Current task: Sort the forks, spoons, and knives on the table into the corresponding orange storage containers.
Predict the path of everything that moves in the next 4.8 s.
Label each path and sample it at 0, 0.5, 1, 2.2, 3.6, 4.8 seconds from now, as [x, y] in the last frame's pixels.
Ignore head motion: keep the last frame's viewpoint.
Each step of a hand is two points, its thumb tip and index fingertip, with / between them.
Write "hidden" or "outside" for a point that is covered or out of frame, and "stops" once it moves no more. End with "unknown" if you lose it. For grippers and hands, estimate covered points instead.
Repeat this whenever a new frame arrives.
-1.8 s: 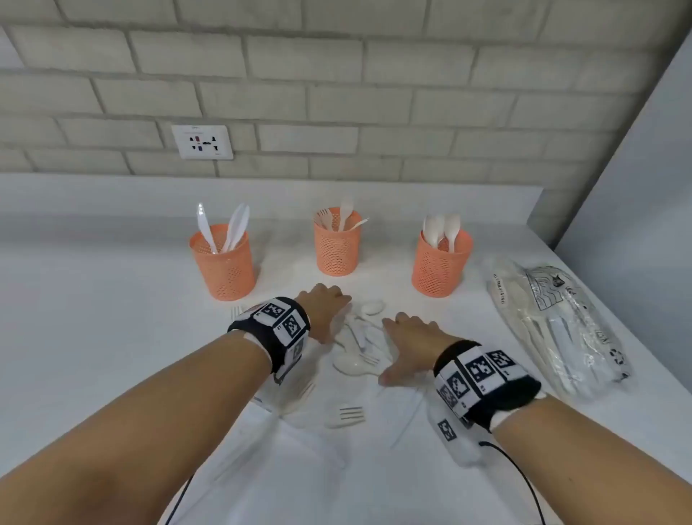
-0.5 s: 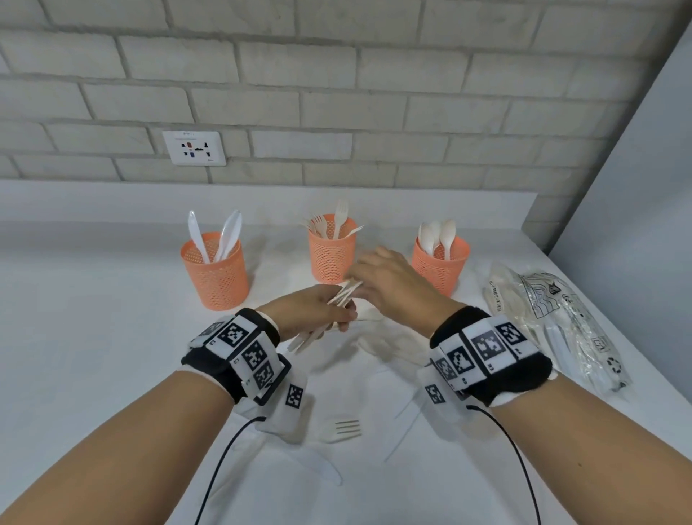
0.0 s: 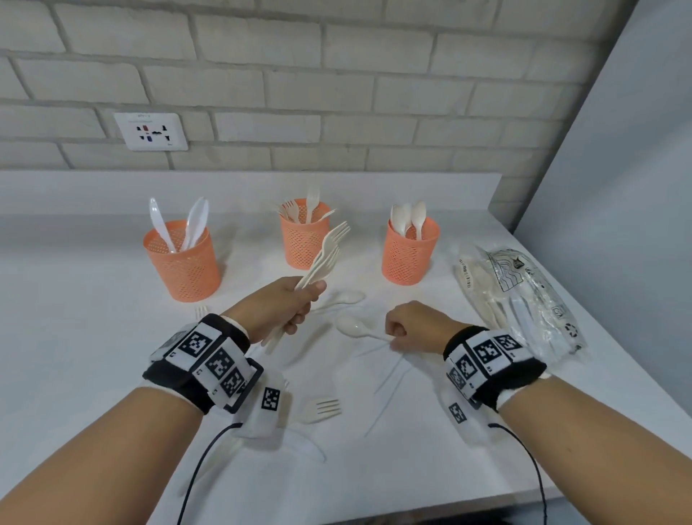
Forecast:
bunch of white plastic cutlery, mostly forks: [310, 276] [323, 282] [301, 284] [286, 279] [172, 304] [264, 277]
white plastic spoon: [365, 330] [415, 335] [362, 313] [360, 292] [151, 270] [241, 255]
white plastic fork: [314, 411] [314, 411] [314, 411] [314, 411] [263, 420] [287, 269]
left hand: [324, 281]/[313, 300] [338, 286]/[327, 304] [317, 289]/[305, 305] [302, 287]/[288, 303] [197, 295]/[188, 296] [294, 279]/[302, 272]
right hand: [391, 344]/[390, 335] [426, 360]/[424, 343] [379, 337]/[393, 317] [379, 315]/[384, 315] [281, 404]/[272, 402] [301, 267]/[285, 250]

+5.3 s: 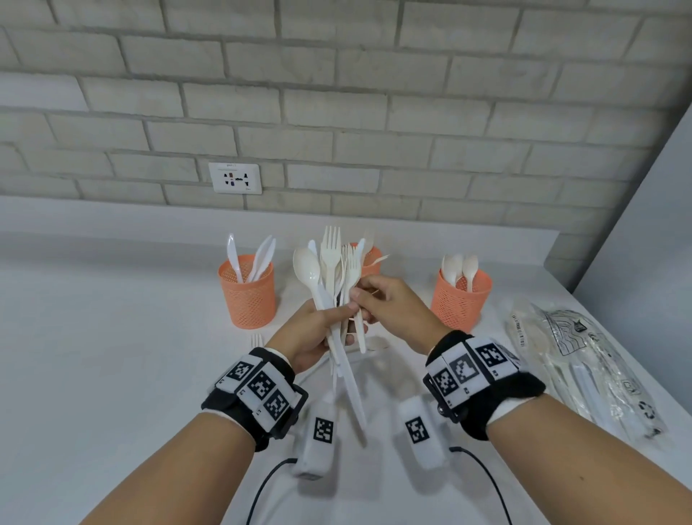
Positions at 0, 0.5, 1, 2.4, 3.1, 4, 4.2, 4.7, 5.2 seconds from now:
bunch of white plastic cutlery, mostly forks: [333, 301] [322, 294] [326, 289] [289, 271] [307, 275] [293, 254] [295, 258] [284, 273] [218, 258]
white plastic spoon: [314, 284] [301, 283] [306, 285] [263, 261] [281, 259] [287, 253] [290, 259] [270, 265] [193, 263]
white plastic fork: [355, 298] [363, 273] hidden hidden hidden hidden hidden hidden hidden
bunch of white plastic knives: hidden hidden hidden hidden [334, 228] [316, 220] [301, 237] [339, 195] [281, 195]
left hand: [358, 304]/[366, 299] [345, 288]/[349, 297] [348, 282]/[360, 286] [310, 250]/[306, 264] [327, 273]/[348, 276] [312, 270]/[311, 257] [318, 277]/[325, 276] [313, 282]/[308, 280] [240, 257]/[246, 250]
right hand: [350, 288]/[347, 297] [359, 288]/[348, 284] [348, 291]/[348, 299] [350, 298]/[351, 313] [321, 235]/[320, 246] [298, 232]/[297, 235] [293, 250]/[291, 258] [334, 186]/[322, 188] [278, 189]/[272, 182]

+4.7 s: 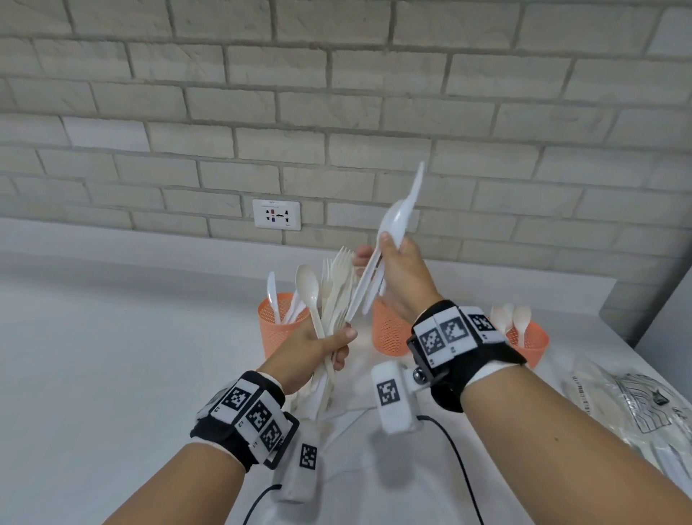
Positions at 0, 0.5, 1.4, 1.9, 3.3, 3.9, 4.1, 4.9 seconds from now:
bunch of white plastic cutlery, mostly forks: [329, 319] [265, 301] [242, 295] [224, 286] [259, 302] [249, 289] [235, 291] [241, 295]
white plastic spoon: [315, 311] [238, 304] [218, 294] [199, 283] [237, 303] [228, 292] [208, 296] [218, 297]
bunch of white plastic knives: [388, 240] [329, 238] [306, 278] [294, 297] stops
white plastic knife: hidden hidden hidden hidden hidden [282, 310] [280, 316] [318, 256]
left hand: [359, 331]/[353, 328] [284, 300]/[290, 292] [253, 276]/[265, 284] [237, 270]/[232, 273] [270, 289]/[280, 299] [262, 271]/[265, 274] [246, 275]/[246, 276] [250, 279]/[259, 276]
right hand: [384, 232]/[370, 233] [325, 231]/[319, 224] [267, 303]/[268, 302] [287, 354]/[291, 331] [286, 294]/[287, 295] [275, 331]/[273, 310] [288, 331]/[279, 319] [317, 272]/[308, 272]

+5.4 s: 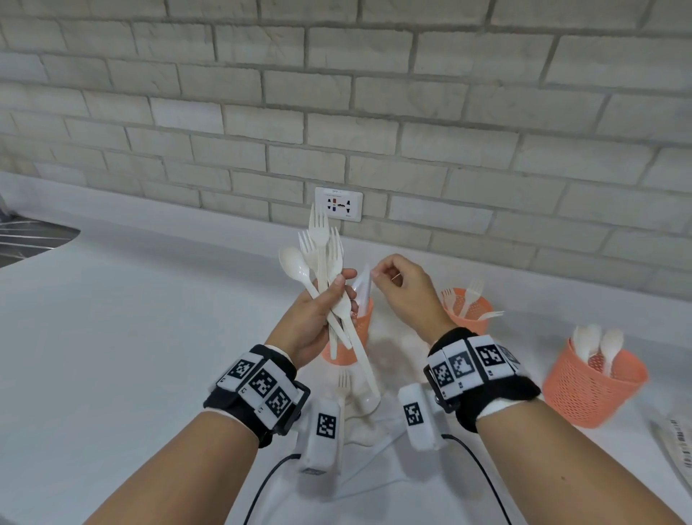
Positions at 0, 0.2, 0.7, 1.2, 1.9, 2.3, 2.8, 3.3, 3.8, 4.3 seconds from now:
bunch of white plastic cutlery, mostly forks: [328, 287] [338, 284] [387, 291] [477, 315] [536, 233] [459, 301] [460, 305] stops
white plastic spoon: [309, 287] [320, 284] [368, 296] [443, 328] [412, 307] [424, 312] [478, 307] outside [610, 350] hidden
bunch of white plastic cutlery, mostly spoons: hidden hidden hidden hidden hidden hidden hidden [381, 422] [381, 422] [358, 421]
left hand: [342, 276]/[357, 273] [351, 268]/[367, 268] [400, 282]/[422, 290] [485, 338]/[500, 364] [441, 308]/[451, 318] [444, 308]/[443, 316] [486, 303]/[507, 311] [624, 380]/[584, 332] [574, 375]/[562, 354] [345, 405]/[309, 406]
right hand: [373, 269]/[372, 273] [355, 312]/[368, 315] [443, 309]/[449, 322] [451, 314]/[459, 319] [515, 229]/[528, 215] [446, 286]/[449, 285] [501, 254]/[496, 248] outside [641, 323]/[629, 299] [481, 418]/[472, 423]

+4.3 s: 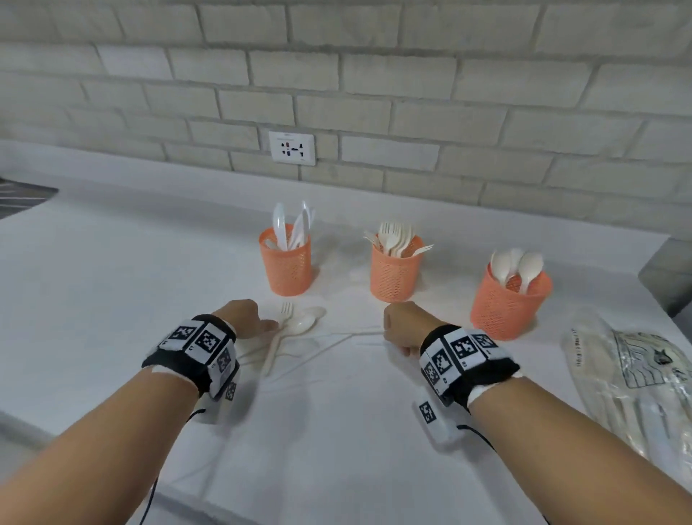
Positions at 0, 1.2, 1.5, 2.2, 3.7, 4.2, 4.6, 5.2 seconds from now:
bunch of white plastic cutlery, mostly spoons: [281, 333] [280, 311] [325, 307] [335, 367] [366, 300] [340, 267] [345, 263] [329, 252]
white plastic spoon and knife pair: [373, 333] [366, 361] [392, 360] [409, 342] [431, 318] [403, 267] [385, 266] hidden
left hand: [278, 325]/[250, 328] [273, 317]/[269, 322] [324, 317]/[316, 312] [313, 394]/[320, 356] [373, 314]/[367, 326] [376, 264]/[386, 283] [379, 264]/[398, 280] [367, 264]/[381, 269]
right hand: [396, 331]/[390, 337] [377, 348]/[379, 349] [399, 348]/[398, 350] [410, 344]/[420, 347] [422, 315]/[418, 319] [387, 257]/[372, 264] [377, 248]/[361, 264] [368, 244]/[360, 250]

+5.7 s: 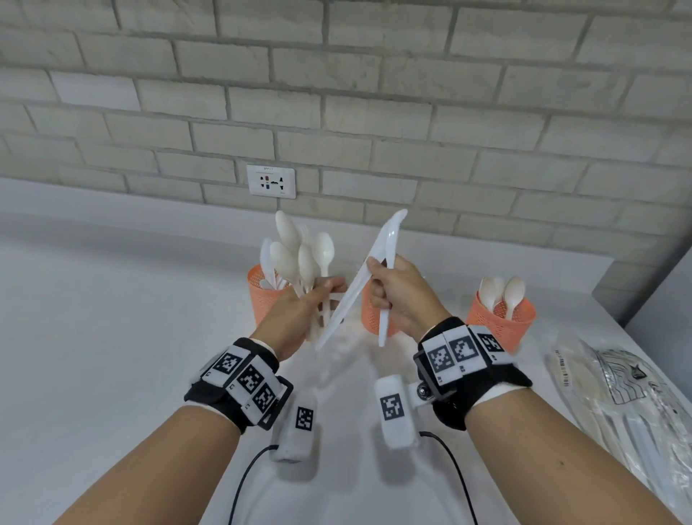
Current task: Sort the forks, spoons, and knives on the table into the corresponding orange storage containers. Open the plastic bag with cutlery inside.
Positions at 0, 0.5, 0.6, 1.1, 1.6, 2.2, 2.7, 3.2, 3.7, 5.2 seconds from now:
bunch of white plastic cutlery, mostly spoons: [303, 273] [215, 267] [211, 267] [214, 262] [235, 267] [317, 287] [366, 294] [419, 288] [513, 281] [516, 300]
pair of white plastic knives: [376, 271] [305, 225] [291, 239] [291, 225] hidden hidden hidden hidden hidden hidden
cream plastic fork: hidden hidden hidden [217, 232] [244, 236] [412, 195] [402, 273] hidden hidden hidden
clear plastic bag of cutlery: [627, 417] [627, 417] [627, 417] [627, 417] [627, 417] [627, 417] [627, 417] [627, 417] hidden [664, 437]
left hand: [329, 281]/[346, 280] [248, 271]/[248, 248] [245, 271]/[254, 256] [245, 259]/[263, 259] [269, 272]/[281, 275] [343, 293]/[336, 307] [388, 301]/[380, 309] [435, 316]/[441, 310] [529, 311]/[518, 289] [623, 380]/[576, 345]
right hand: [368, 260]/[370, 265] [300, 224]/[300, 229] [284, 244]/[286, 251] [291, 209]/[280, 211] [279, 193]/[271, 196] [429, 162]/[426, 171] [418, 266]/[412, 266] [389, 285]/[411, 252] [508, 267]/[516, 234] [628, 397]/[657, 416]

